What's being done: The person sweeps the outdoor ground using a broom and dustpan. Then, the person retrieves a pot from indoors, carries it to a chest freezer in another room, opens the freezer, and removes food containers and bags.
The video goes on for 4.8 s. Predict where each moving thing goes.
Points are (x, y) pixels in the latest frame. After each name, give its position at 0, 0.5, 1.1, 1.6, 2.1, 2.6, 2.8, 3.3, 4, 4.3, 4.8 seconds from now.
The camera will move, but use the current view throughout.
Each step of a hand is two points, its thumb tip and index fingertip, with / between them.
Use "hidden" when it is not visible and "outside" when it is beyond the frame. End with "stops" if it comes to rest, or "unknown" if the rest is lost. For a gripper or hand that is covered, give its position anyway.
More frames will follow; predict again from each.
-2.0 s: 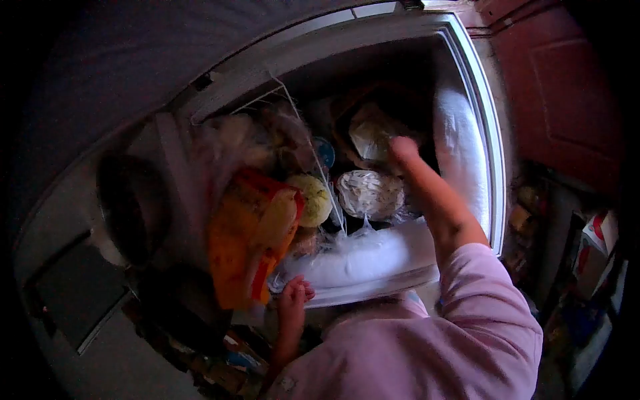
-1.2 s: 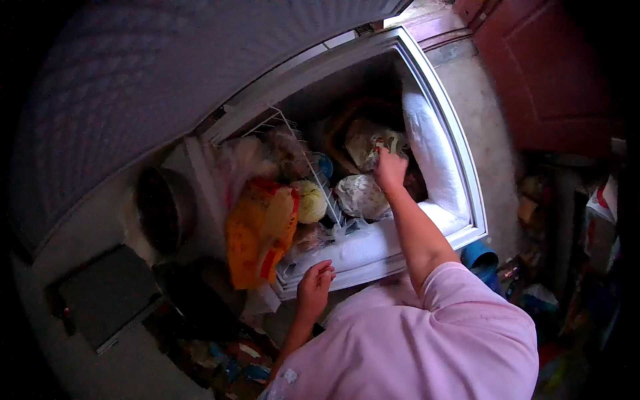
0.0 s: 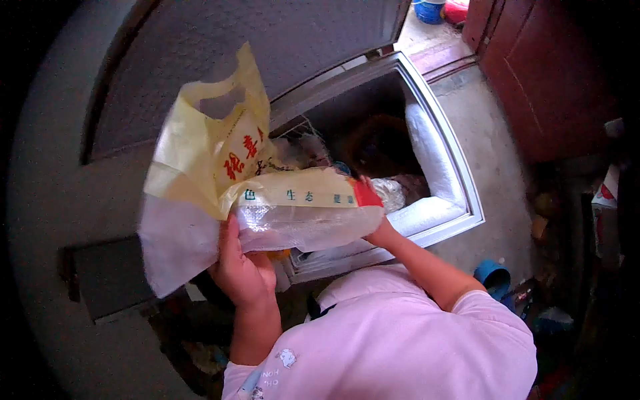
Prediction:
pale yellow and clear grain bag: (250, 190) (218, 254) (189, 270) (198, 281) (196, 287) (194, 310) (194, 303) (197, 277) (189, 298) (187, 302) (191, 290)
left hand: (220, 222)/(218, 203) (153, 363)/(140, 319) (149, 328)/(123, 313) (155, 370)/(168, 342) (145, 342)/(151, 318) (150, 347)/(157, 332) (159, 334)/(163, 320) (170, 321)/(170, 306) (176, 321)/(178, 308) (174, 324)/(178, 309) (179, 315)/(185, 305)
right hand: (349, 237)/(365, 187) (330, 244)/(319, 207) (323, 243)/(292, 233) (325, 211)/(305, 192) (325, 230)/(308, 188) (337, 263)/(316, 200) (317, 263)/(298, 188) (307, 187)/(304, 135) unknown

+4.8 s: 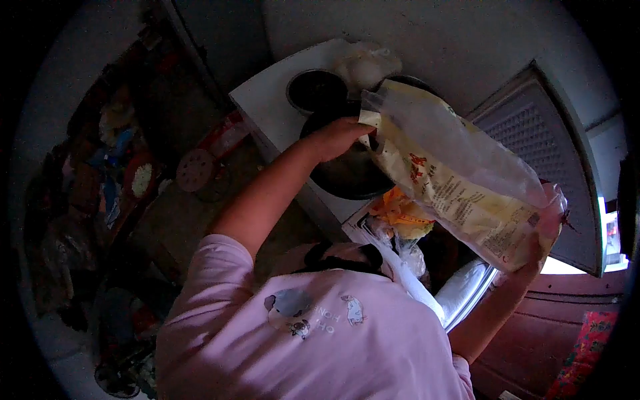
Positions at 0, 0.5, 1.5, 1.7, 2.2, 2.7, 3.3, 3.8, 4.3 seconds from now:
pale yellow and clear grain bag: (460, 177) (461, 176) (444, 180) (434, 184) (422, 182) (443, 163) (465, 208) (459, 170) (471, 195)
left hand: (369, 126)/(376, 131) (373, 125)/(381, 132) (396, 114)/(402, 118) (415, 122)/(419, 126) (439, 144)/(442, 143) (455, 141)/(466, 144) (477, 183)/(492, 160) (422, 201)/(433, 175) (447, 193)/(444, 173)

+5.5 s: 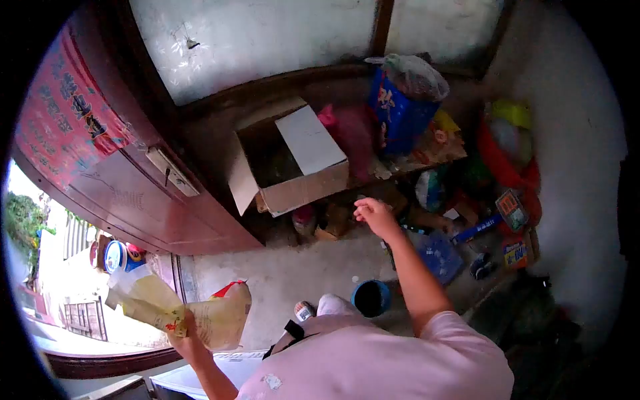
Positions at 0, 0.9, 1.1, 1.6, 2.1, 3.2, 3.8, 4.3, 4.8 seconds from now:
pale yellow and clear grain bag: (187, 315) (200, 256) (195, 258) (195, 306) (217, 344) outside (235, 399) (184, 336) (220, 294)
pink plastic bag: (350, 138) (347, 114) (347, 114) (357, 100) (243, 138) (193, 326) (216, 323) (210, 329) (210, 329)
left hand: (188, 312)/(179, 306) (200, 236)/(191, 244) (198, 240)/(190, 249) (198, 301)/(191, 306) (228, 333)/(222, 362) outside (266, 399)/outside (184, 325)/(187, 332) (227, 337)/(223, 337)
right hand: (361, 204)/(357, 201) (332, 121)/(330, 110) (347, 103)/(350, 97) (355, 88)/(357, 81) (222, 128)/(220, 129) (179, 318)/(176, 311) (222, 319)/(216, 321) (207, 313)/(201, 319) (239, 305)/(234, 307)

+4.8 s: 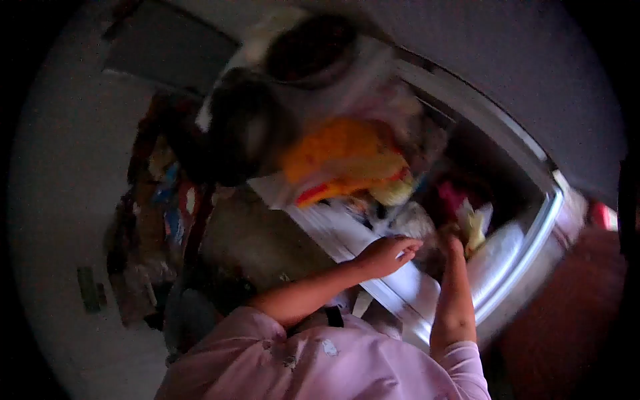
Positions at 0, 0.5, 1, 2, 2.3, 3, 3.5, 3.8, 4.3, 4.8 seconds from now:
orange and red food bag: (342, 160) (342, 160) (336, 157) (368, 141) (367, 152) (483, 185) (474, 190) (481, 189) (477, 189) (473, 182)
left hand: (412, 252)/(418, 242) (180, 124)/(182, 117) (204, 146)/(208, 139) (336, 161)/(321, 135) (353, 135)/(354, 125) (437, 174)/(444, 163) (368, 220)/(372, 215) (352, 232)/(359, 225) (331, 227)/(339, 220) (233, 169)/(256, 167)
right hand: (443, 234)/(448, 226) (426, 234)/(428, 225) (342, 179)/(341, 153) (380, 152)/(382, 137) (388, 157)/(395, 143) (481, 182)/(488, 176) (479, 183)/(489, 178) (478, 186)/(494, 180) (479, 196)/(497, 179) (378, 185)/(380, 178)

